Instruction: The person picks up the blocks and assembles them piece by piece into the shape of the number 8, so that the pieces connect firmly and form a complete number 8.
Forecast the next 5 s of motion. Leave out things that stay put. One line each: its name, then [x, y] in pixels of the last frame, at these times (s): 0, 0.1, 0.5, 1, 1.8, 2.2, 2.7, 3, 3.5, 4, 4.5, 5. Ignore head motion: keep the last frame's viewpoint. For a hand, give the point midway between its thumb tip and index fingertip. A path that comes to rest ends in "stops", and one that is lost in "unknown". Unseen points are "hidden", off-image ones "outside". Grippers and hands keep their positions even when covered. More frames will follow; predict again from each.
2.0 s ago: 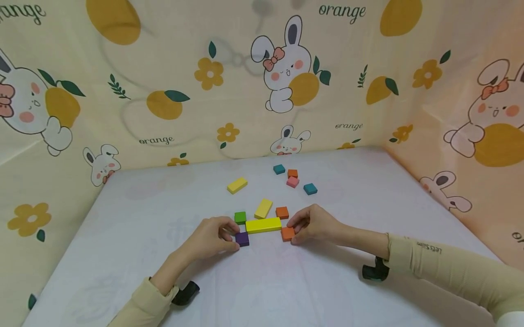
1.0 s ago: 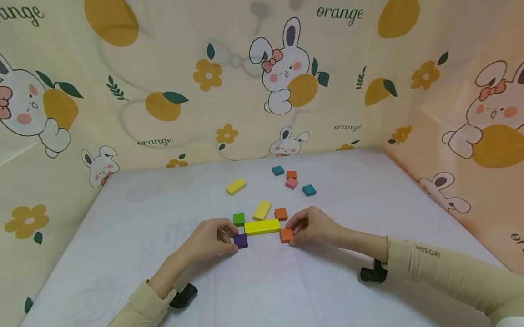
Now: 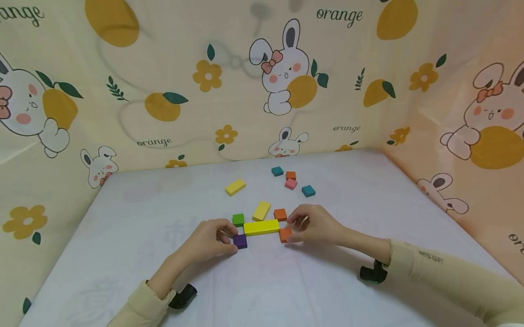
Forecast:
teal square block: [309, 191] [309, 191] [309, 191] [309, 191] [308, 191] [308, 192] [308, 191] [308, 190] [301, 186] [264, 238] [252, 256] [249, 257]
right hand: [293, 231] [294, 225] [313, 189] [315, 183] [315, 189] [314, 190] [314, 190] [313, 188] [306, 186] [270, 235] [258, 255] [255, 256]

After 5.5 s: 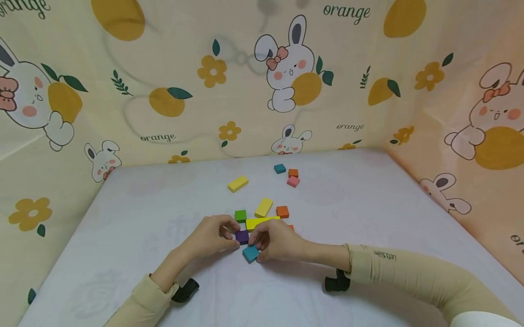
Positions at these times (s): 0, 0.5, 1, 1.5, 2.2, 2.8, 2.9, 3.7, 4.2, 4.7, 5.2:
right hand: [259, 253] [256, 254] [256, 251] [256, 251] [258, 248] [262, 238] [265, 228] [302, 176] [301, 181] stops

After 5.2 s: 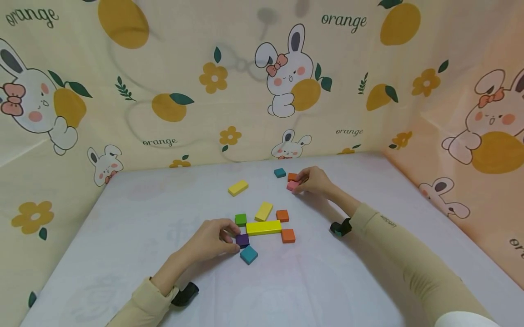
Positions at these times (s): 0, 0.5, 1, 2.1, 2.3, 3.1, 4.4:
pink square block: [292, 186] [294, 183] [290, 209] [293, 253] [293, 253] [289, 251] [285, 250]
right hand: [299, 186] [300, 184] [297, 210] [300, 253] [300, 254] [296, 253] [293, 252]

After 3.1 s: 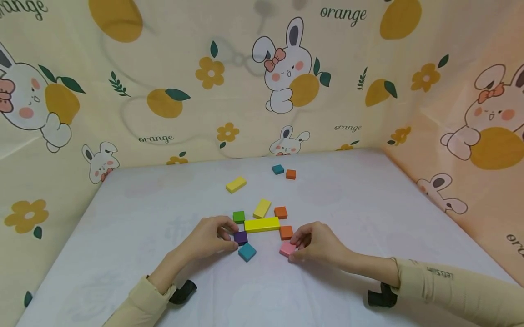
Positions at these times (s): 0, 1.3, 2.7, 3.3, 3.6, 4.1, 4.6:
right hand: [295, 251] [291, 249] [297, 234] [290, 205] [283, 197] [275, 197] [272, 202]

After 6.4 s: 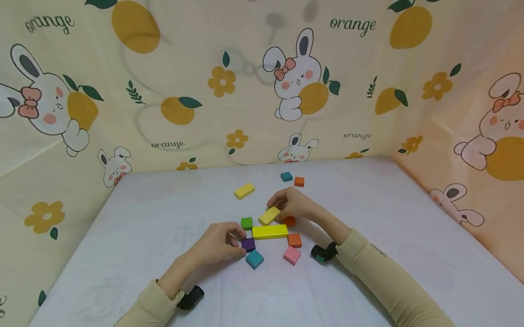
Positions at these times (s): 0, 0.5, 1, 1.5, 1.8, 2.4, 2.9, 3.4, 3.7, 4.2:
pale yellow rectangular block: [269, 215] [269, 215] [269, 215] [268, 214] [269, 211] [273, 232] [275, 256] [275, 263] stops
right hand: [276, 212] [275, 212] [275, 214] [275, 213] [275, 210] [280, 232] [282, 253] [282, 261] [281, 263] [279, 255]

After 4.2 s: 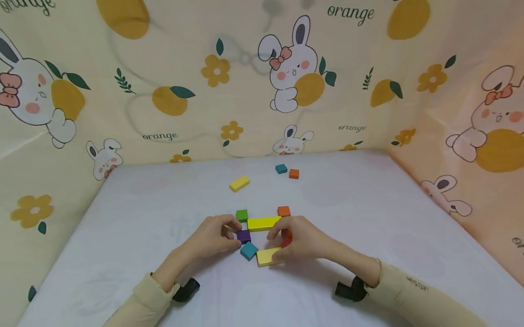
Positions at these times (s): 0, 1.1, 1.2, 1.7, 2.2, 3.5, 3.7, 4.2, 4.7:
left hand: [247, 237] [246, 234] [246, 233] [252, 248] [256, 250] [257, 249] [266, 251] [275, 255] [275, 257]
right hand: [275, 247] [274, 256] [275, 257] [274, 256] [277, 256] [283, 242] [292, 236] [296, 244] [296, 246]

